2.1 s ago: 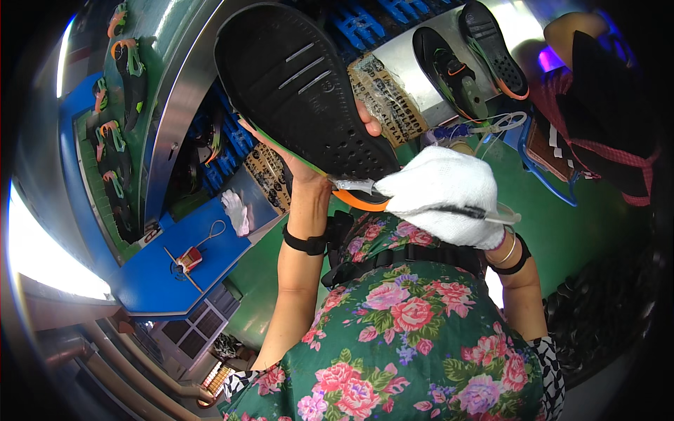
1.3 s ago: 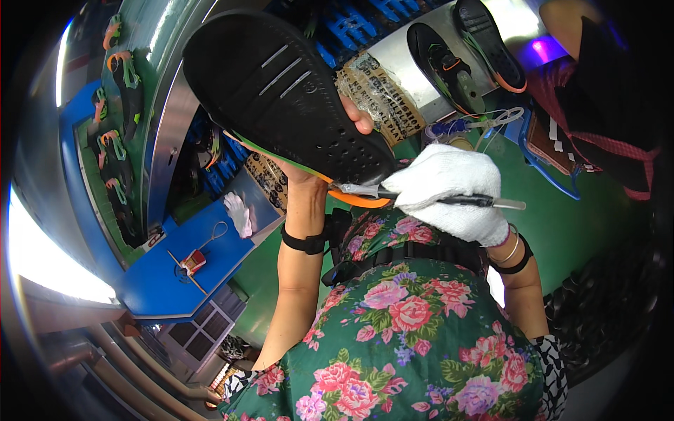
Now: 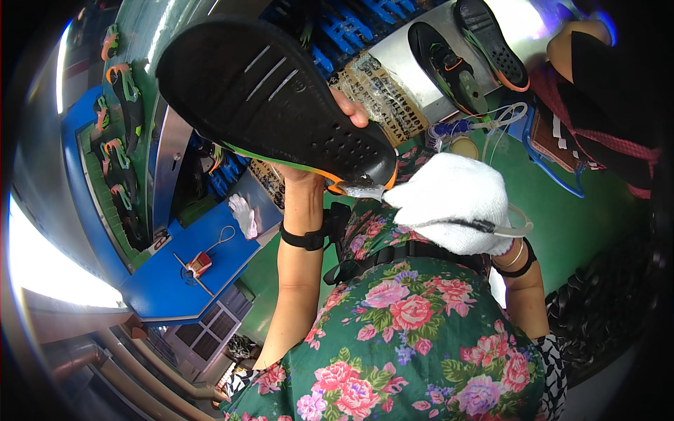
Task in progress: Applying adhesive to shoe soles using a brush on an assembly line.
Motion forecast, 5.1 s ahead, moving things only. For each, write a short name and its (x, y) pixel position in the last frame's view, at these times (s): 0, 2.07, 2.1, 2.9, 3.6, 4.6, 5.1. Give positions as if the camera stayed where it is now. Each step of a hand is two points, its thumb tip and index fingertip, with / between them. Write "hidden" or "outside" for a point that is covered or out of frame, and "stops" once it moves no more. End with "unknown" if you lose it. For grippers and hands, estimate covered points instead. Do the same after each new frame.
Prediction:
glue brush with feed tube: (388, 197) (380, 207) (380, 206) (394, 182) (390, 212) (368, 234) (372, 204)
black shoe sole with orange and green trim: (280, 107) (273, 117) (273, 116) (275, 114) (281, 106) (360, 113) (396, 136)
left hand: (236, 144)/(329, 93) (250, 153)/(331, 109) (250, 153)/(333, 109) (236, 166)/(334, 108) (235, 153)/(333, 103) (267, 86)/(390, 88) (369, 78)/(411, 105)
right hand: (413, 223)/(405, 214) (405, 234)/(395, 229) (404, 235)/(393, 231) (415, 211)/(408, 205) (414, 227)/(410, 219) (397, 247)/(378, 246) (398, 233)/(381, 231)

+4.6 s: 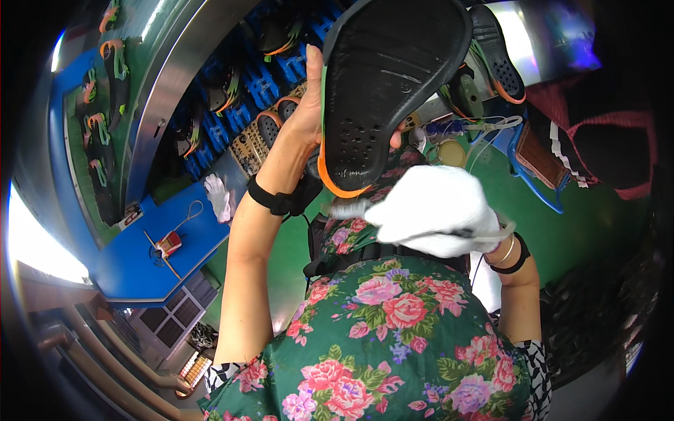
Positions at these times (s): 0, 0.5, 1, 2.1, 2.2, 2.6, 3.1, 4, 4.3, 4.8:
glue brush with feed tube: (369, 213) (375, 183) (414, 144) (396, 102) (386, 90) (346, 108) (356, 108) (372, 125) (382, 129) (368, 188)
black shoe sole with orange and green trim: (374, 89) (401, 121) (371, 105) (361, 100) (357, 102) (357, 90) (343, 67) (318, 56) (309, 62) (312, 63)
left hand: (282, 47)/(406, 71) (387, 58)/(418, 95) (322, 61)/(389, 70) (313, 97)/(392, 81) (310, 103)/(389, 84) (331, 107)/(398, 99) (305, 90)/(380, 57) (314, 75)/(374, 39) (295, 73)/(355, 30) (264, 80)/(348, 25)
right hand: (397, 230)/(381, 225) (398, 216)/(383, 211) (428, 155)/(427, 139) (426, 157)/(414, 128) (416, 156)/(401, 122) (389, 162)/(358, 133) (372, 167)/(352, 148) (388, 183)/(371, 161) (396, 181)/(386, 166) (393, 218)/(386, 208)

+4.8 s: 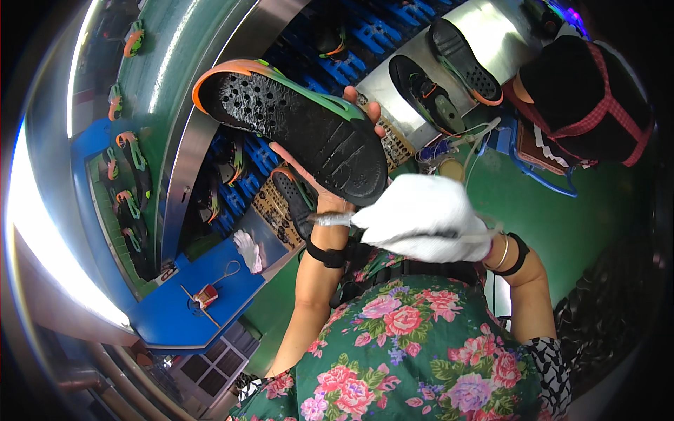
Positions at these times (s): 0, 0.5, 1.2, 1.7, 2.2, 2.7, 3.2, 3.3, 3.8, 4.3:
glue brush with feed tube: (357, 221) (363, 195) (364, 200) (367, 205) (368, 233) (362, 220) (360, 169) (354, 232) (413, 183) (382, 159)
black shoe sole with orange and green trim: (300, 126) (325, 113) (348, 116) (378, 127) (382, 135) (352, 121) (350, 137) (332, 136) (234, 176) (151, 123)
left hand: (266, 146)/(319, 87) (276, 134)/(365, 100) (290, 137)/(373, 112) (326, 126)/(364, 121) (329, 136)/(362, 135) (303, 131)/(351, 117) (311, 143)/(354, 128) (299, 142)/(353, 128) (229, 191)/(259, 190) (125, 161)/(149, 101)
right hand: (384, 242)/(373, 234) (387, 221)/(371, 215) (385, 231)/(370, 224) (396, 240)/(373, 233) (397, 256)/(380, 256) (384, 230)/(378, 225) (381, 204)/(361, 194) (377, 243)/(361, 237) (429, 188)/(428, 176) (394, 157)/(384, 146)

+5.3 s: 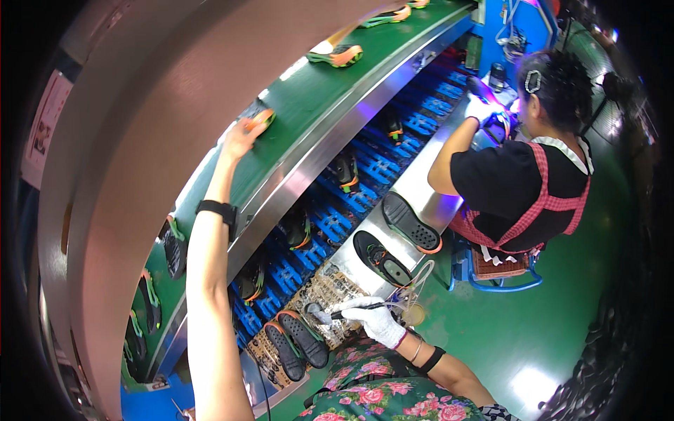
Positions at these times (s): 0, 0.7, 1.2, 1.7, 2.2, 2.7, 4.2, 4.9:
glue brush with feed tube: (339, 315) (340, 319) (311, 324) (306, 322) (298, 296) (290, 318) (315, 335) (320, 345)
black shoe sole with orange and green trim: (256, 115) (234, 263) (281, 309) (315, 320) (319, 316) (312, 310) (294, 309) (285, 311)
left hand: (263, 125)/(254, 125) (243, 290)/(214, 273) (278, 318)/(284, 298) (274, 324)/(283, 302) (286, 325)/(318, 298) (291, 325)/(319, 303) (276, 323)/(324, 309) (271, 317)/(304, 303)
right hand: (346, 314)/(339, 308) (356, 319)/(344, 313) (330, 324)/(319, 314) (320, 335)/(311, 324) (317, 325)/(300, 315) (314, 330)/(301, 315) (331, 354)/(317, 348) (338, 360)/(327, 351)

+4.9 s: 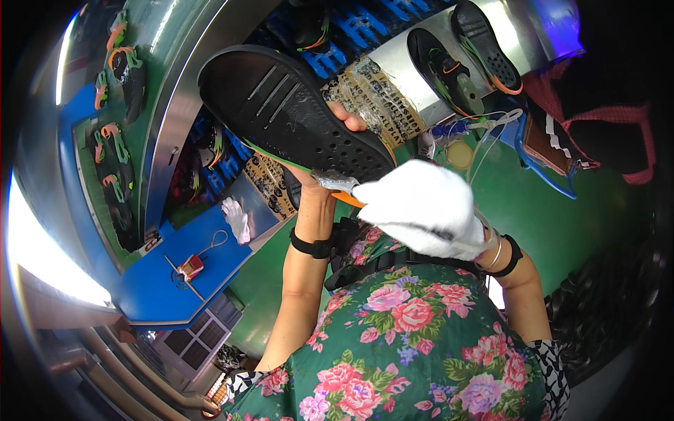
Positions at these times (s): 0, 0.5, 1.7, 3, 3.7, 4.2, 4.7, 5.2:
glue brush with feed tube: (358, 188) (375, 180) (386, 187) (389, 204) (391, 201) (396, 188) (388, 188) (378, 220)
black shoe sole with orange and green trim: (298, 124) (289, 124) (280, 107) (285, 116) (288, 114) (287, 107) (296, 104) (341, 109)
left hand: (270, 136)/(331, 109) (245, 146)/(323, 107) (257, 139)/(333, 101) (250, 158)/(338, 107) (262, 152)/(338, 104) (254, 139)/(334, 98) (252, 137)/(339, 96) (259, 100)/(366, 86)
right hand: (383, 217)/(371, 204) (396, 208)/(393, 199) (408, 207)/(404, 196) (408, 238)/(397, 235) (409, 236)/(395, 233) (418, 222)/(406, 217) (408, 218)/(399, 212) (410, 245)/(396, 239)

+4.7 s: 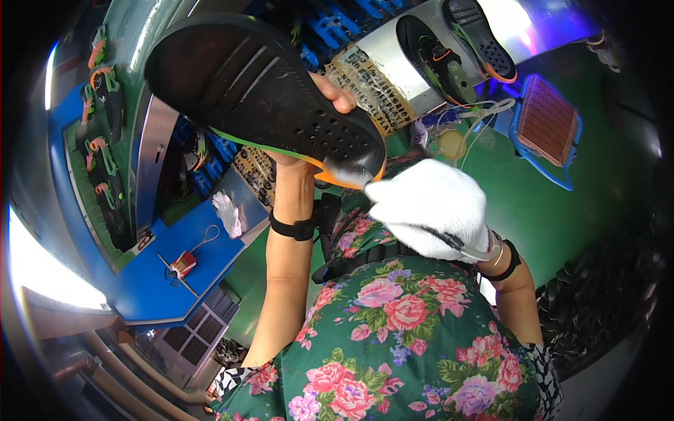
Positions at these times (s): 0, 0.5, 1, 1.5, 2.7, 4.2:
glue brush with feed tube: (369, 184) (359, 218) (363, 201) (365, 192) (357, 132) (309, 176)
black shoe sole with orange and green trim: (269, 100) (319, 102) (368, 105) (371, 107) (334, 114) (278, 91)
left hand: (226, 137)/(314, 90) (234, 98)/(346, 77) (290, 66)/(387, 78) (330, 61)/(382, 97) (282, 132)/(356, 98) (249, 120)/(325, 61)
right hand: (390, 215)/(379, 210) (394, 243)/(377, 238) (392, 227)/(374, 224) (393, 218)/(379, 214) (389, 172)/(371, 154) (354, 201)/(323, 189)

